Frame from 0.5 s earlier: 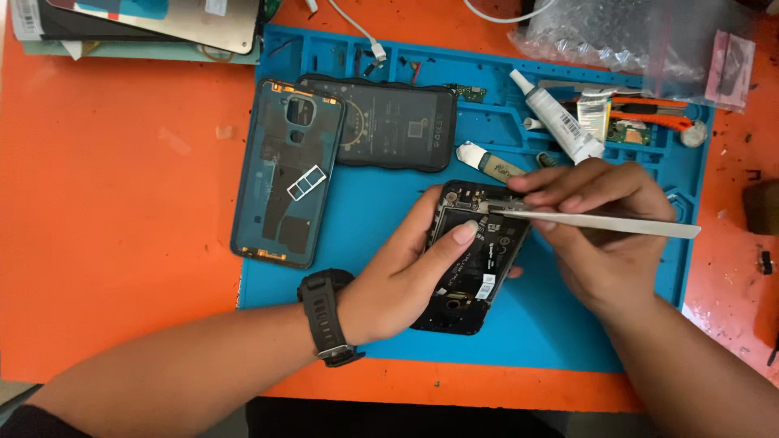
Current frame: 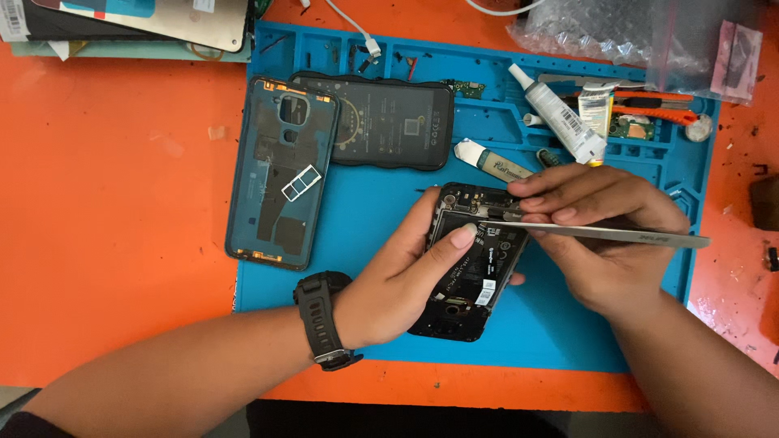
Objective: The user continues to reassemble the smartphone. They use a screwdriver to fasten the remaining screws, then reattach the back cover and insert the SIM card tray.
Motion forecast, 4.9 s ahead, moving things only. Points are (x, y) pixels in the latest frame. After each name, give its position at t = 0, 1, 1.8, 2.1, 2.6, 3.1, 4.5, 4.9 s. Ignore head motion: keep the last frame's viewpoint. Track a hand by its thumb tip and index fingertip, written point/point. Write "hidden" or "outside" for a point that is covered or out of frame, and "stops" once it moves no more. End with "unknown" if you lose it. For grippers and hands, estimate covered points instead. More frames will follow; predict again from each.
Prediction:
metal tweezers: (599, 232) (621, 228) (622, 239) (625, 236) (617, 270) (616, 272) (623, 201) (606, 172)
left hand: (467, 234)/(489, 205) (460, 231)/(488, 197) (454, 230)/(481, 203) (455, 233)/(481, 203) (471, 242)/(496, 213) (470, 245)/(495, 218) stops
right hand: (528, 230)/(562, 216) (567, 211)/(603, 207) (555, 232)/(595, 221) (564, 237)/(598, 220) (539, 258)/(575, 240) (537, 264)/(569, 240) (557, 218)/(586, 195) (559, 198)/(577, 175)

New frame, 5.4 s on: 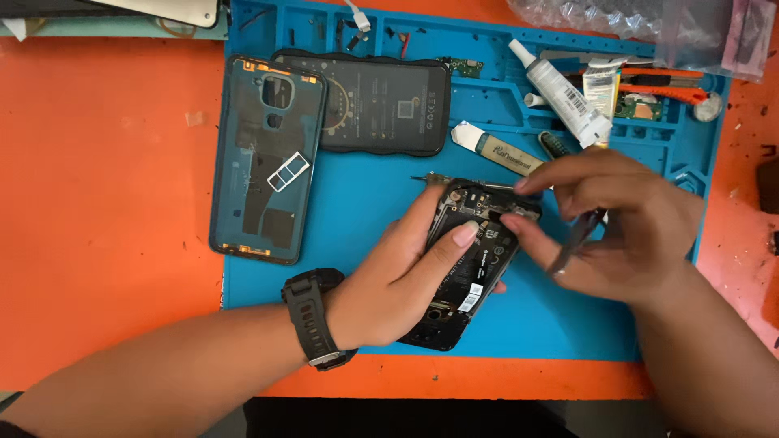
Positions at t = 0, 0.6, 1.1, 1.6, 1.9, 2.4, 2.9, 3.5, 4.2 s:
opened black smartphone: (466, 264) (461, 263) (462, 268) (459, 273) (456, 275) (462, 282) (460, 279) (459, 281) (475, 287)
metal tweezers: (577, 240) (536, 273) (537, 256) (521, 272) (526, 259) (528, 259) (525, 255) (529, 255) (575, 234)
left hand: (471, 230)/(493, 208) (468, 224)/(487, 211) (482, 271)/(499, 209) (461, 243)/(498, 196) (456, 238)/(507, 194) (460, 241)/(510, 223) (465, 232)/(509, 227) (468, 232)/(485, 259) (491, 252)/(497, 257)
right hand: (509, 226)/(566, 207) (524, 256)/(527, 258) (477, 237)/(490, 207) (478, 233)/(490, 213) (485, 222)/(484, 189) (485, 222)/(494, 206) (484, 222)/(496, 203) (487, 219)/(502, 206) (508, 229)/(491, 196)

